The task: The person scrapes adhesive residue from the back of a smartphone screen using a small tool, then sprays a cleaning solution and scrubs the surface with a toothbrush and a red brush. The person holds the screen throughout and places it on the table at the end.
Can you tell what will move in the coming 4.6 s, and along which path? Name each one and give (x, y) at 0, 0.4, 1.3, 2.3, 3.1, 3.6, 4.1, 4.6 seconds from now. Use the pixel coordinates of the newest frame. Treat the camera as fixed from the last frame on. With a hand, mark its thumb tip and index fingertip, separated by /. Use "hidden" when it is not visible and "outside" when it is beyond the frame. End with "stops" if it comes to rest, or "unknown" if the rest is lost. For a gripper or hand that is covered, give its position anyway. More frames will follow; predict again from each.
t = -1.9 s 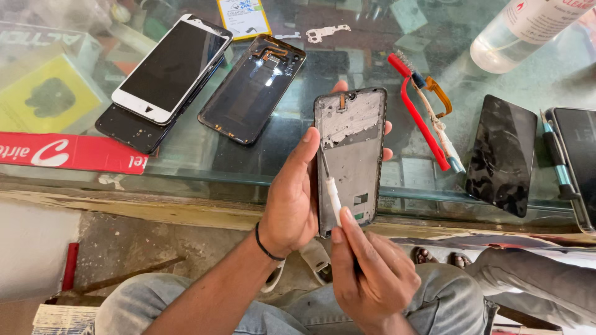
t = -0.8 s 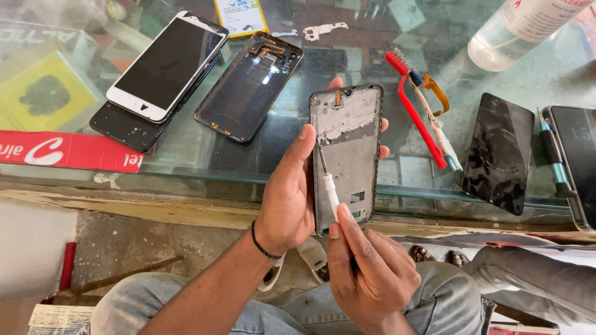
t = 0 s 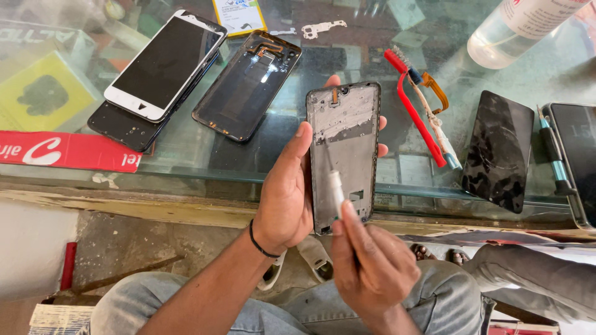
white-handled screwdriver: (336, 187) (351, 179) (340, 188) (348, 183) (367, 171) (376, 170) (369, 171) (359, 174)
right hand: (343, 218)/(352, 201) (353, 211)/(362, 194) (353, 214)/(364, 199) (355, 209)/(366, 194) (374, 202)/(386, 185) (378, 200)/(389, 185) (373, 202)/(387, 186) (367, 202)/(378, 187)

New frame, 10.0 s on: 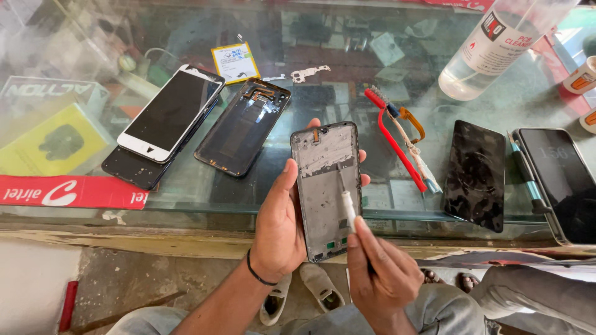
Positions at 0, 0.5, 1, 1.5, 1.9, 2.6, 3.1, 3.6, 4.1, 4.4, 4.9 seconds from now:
white-handled screwdriver: (349, 206) (352, 205) (345, 206) (338, 195) (345, 180) (362, 196) (335, 213) (341, 211) (339, 213) (330, 218) (332, 217)
right hand: (355, 232)/(366, 217) (359, 232)/(369, 216) (353, 233)/(363, 217) (345, 225)/(353, 206) (352, 211)/(358, 190) (364, 225)/(376, 211) (345, 240)/(349, 226) (351, 237)/(356, 223) (346, 239)/(351, 224) (341, 242)/(346, 228) (343, 243)/(348, 228)

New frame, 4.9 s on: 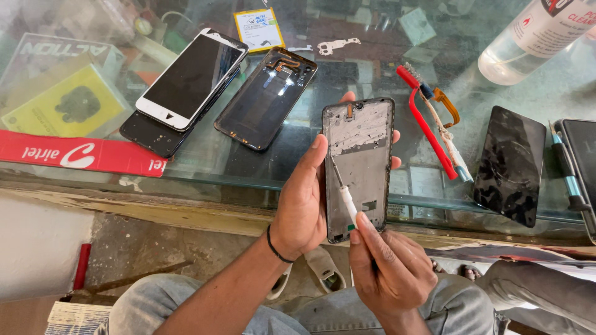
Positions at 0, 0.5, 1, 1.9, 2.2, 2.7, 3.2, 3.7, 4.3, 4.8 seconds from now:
white-handled screwdriver: (348, 200) (346, 199) (345, 202) (347, 201) (351, 200) (354, 197) (356, 197) (352, 198) (362, 195) (361, 195)
right hand: (357, 226)/(365, 212) (355, 224)/(363, 210) (357, 229)/(367, 214) (353, 229)/(363, 213) (356, 227)/(366, 213) (360, 225)/(371, 210) (361, 223)/(373, 210) (360, 224)/(370, 210) (366, 223)/(377, 209) (366, 221)/(378, 208)

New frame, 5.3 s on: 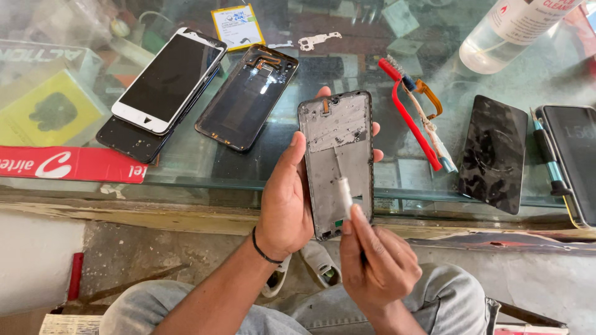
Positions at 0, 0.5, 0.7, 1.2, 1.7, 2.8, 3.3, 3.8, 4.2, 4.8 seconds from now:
gray smartphone frame: (338, 164) (339, 164) (339, 164) (339, 164) (338, 163) (329, 152) (323, 147) (331, 157) (336, 163) (339, 164)
white-handled screwdriver: (346, 193) (354, 187) (348, 190) (355, 185) (347, 190) (336, 171) (362, 176) (391, 182) (402, 185) (402, 189)
left hand: (295, 130)/(330, 89) (295, 130)/(330, 89) (296, 130)/(331, 90) (297, 130)/(332, 90) (296, 129)/(331, 90) (287, 113)/(317, 79) (284, 110)/(316, 78) (295, 124)/(330, 85) (300, 128)/(337, 88) (302, 131)/(339, 91)
right hand: (356, 218)/(365, 203) (359, 215)/(368, 200) (356, 216)/(365, 202) (359, 213)/(367, 198) (353, 217)/(361, 203) (341, 196)/(346, 182) (374, 202)/(380, 187) (415, 213)/(425, 197) (428, 221)/(440, 200) (424, 223)/(436, 210)

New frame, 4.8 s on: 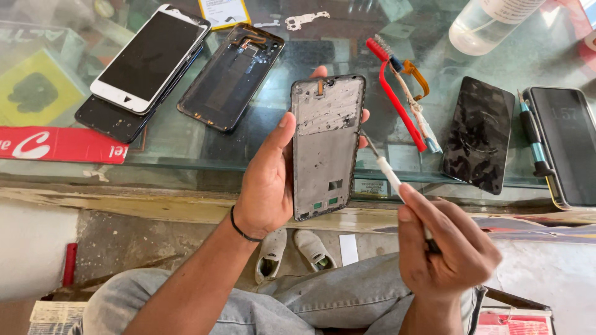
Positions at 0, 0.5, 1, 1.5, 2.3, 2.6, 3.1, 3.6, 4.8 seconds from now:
gray smartphone frame: (326, 147) (324, 147) (322, 146) (324, 142) (331, 141) (333, 141) stops
white-handled screwdriver: (390, 174) (392, 216) (379, 216) (368, 234) (383, 202) (376, 195) (375, 200) (387, 207) (377, 198)
right hand: (411, 207)/(423, 194) (412, 228)/(418, 209) (407, 241)/(409, 220) (403, 247)/(402, 227) (417, 202)/(406, 193) (407, 194)/(403, 185) (403, 197)/(404, 192) (420, 191)/(417, 190) (409, 186)/(412, 188)

